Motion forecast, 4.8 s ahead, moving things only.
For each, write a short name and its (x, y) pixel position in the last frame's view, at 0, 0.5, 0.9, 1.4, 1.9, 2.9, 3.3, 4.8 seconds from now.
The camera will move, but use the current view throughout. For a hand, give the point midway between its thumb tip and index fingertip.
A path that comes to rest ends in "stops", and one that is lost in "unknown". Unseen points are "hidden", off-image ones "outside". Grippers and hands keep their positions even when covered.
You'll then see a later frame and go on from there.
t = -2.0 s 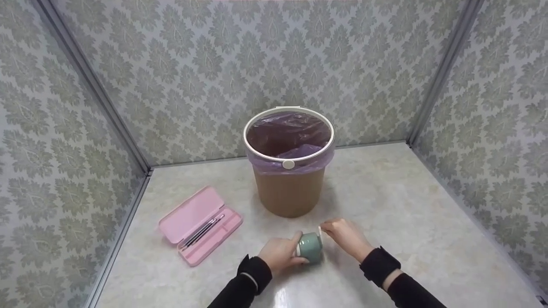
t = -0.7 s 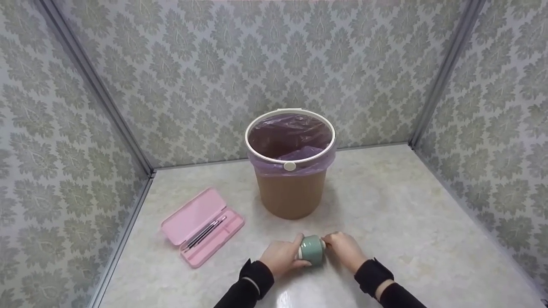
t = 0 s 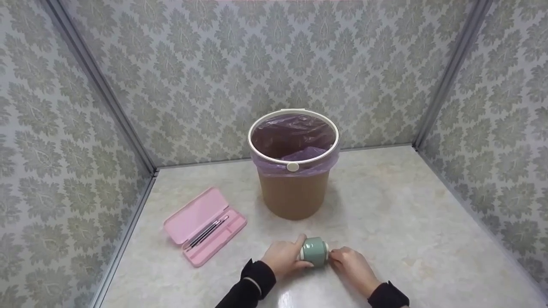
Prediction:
right hand: (325, 258) (325, 262) (327, 260) (325, 239) (324, 233) (323, 242) (328, 251) (329, 260)

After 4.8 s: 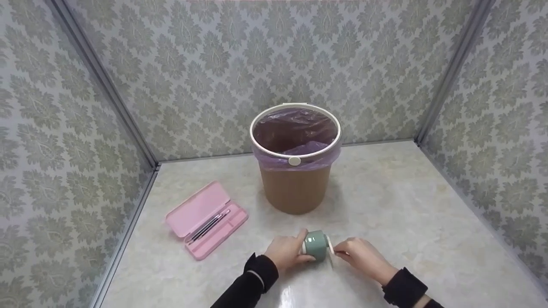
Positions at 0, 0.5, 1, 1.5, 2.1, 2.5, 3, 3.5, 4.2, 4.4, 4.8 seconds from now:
right hand: (330, 253) (329, 246) (326, 229) (322, 233) (327, 247) (328, 256) (331, 255) (329, 238) (323, 227) (323, 227) (323, 231)

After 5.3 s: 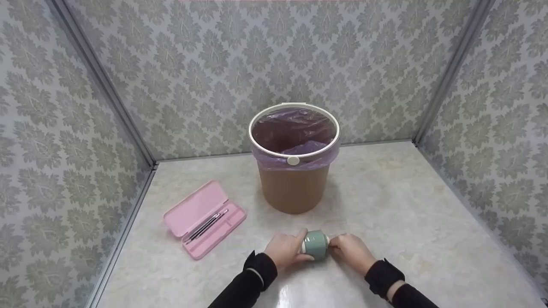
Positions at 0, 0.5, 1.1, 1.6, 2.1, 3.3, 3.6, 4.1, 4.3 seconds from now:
right hand: (325, 247) (327, 256) (329, 244) (324, 227) (322, 224) (327, 254) unknown

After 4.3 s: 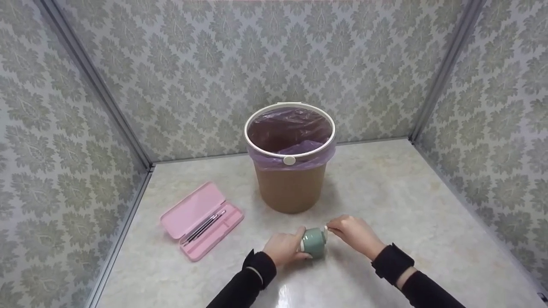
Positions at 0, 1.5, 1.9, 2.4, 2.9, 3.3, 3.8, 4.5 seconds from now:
right hand: (322, 227) (326, 253) (328, 246) (322, 227) (318, 227) (323, 237) (324, 241) (316, 234)

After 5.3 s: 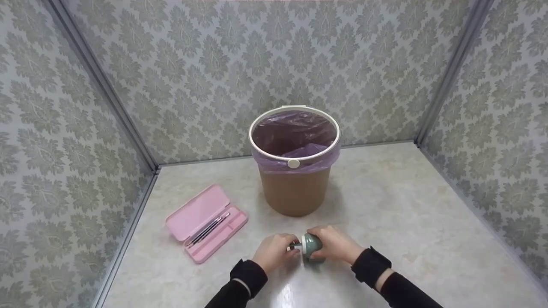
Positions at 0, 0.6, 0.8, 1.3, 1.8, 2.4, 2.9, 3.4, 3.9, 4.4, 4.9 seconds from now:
teal pencil: (293, 246) (293, 246) (293, 246) (292, 246) (291, 246) (291, 246) (278, 247) (272, 248) (272, 246) (280, 232) (291, 222)
left hand: (294, 245) (292, 244) (292, 245) (289, 245) (288, 246) (287, 246) (273, 247) (264, 249) (266, 248) (275, 236) (288, 228)

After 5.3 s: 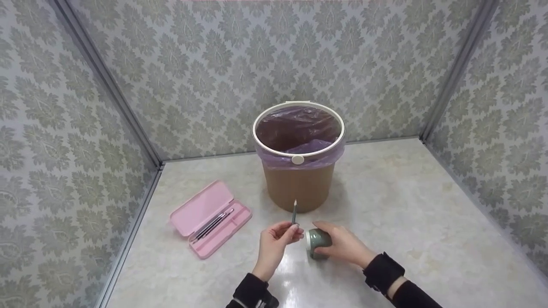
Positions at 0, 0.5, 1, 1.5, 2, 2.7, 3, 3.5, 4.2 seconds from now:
teal pencil: (294, 217) (298, 218) (303, 220) (305, 220) (311, 224) (304, 229) (302, 229) (300, 229) (288, 230)
left hand: (293, 224) (296, 224) (301, 226) (302, 226) (292, 223) (297, 229) (293, 228) (283, 230) (258, 231)
right hand: (309, 234) (304, 220) (301, 216) (299, 217) (302, 223) (300, 228) (299, 226) (301, 227) (291, 226)

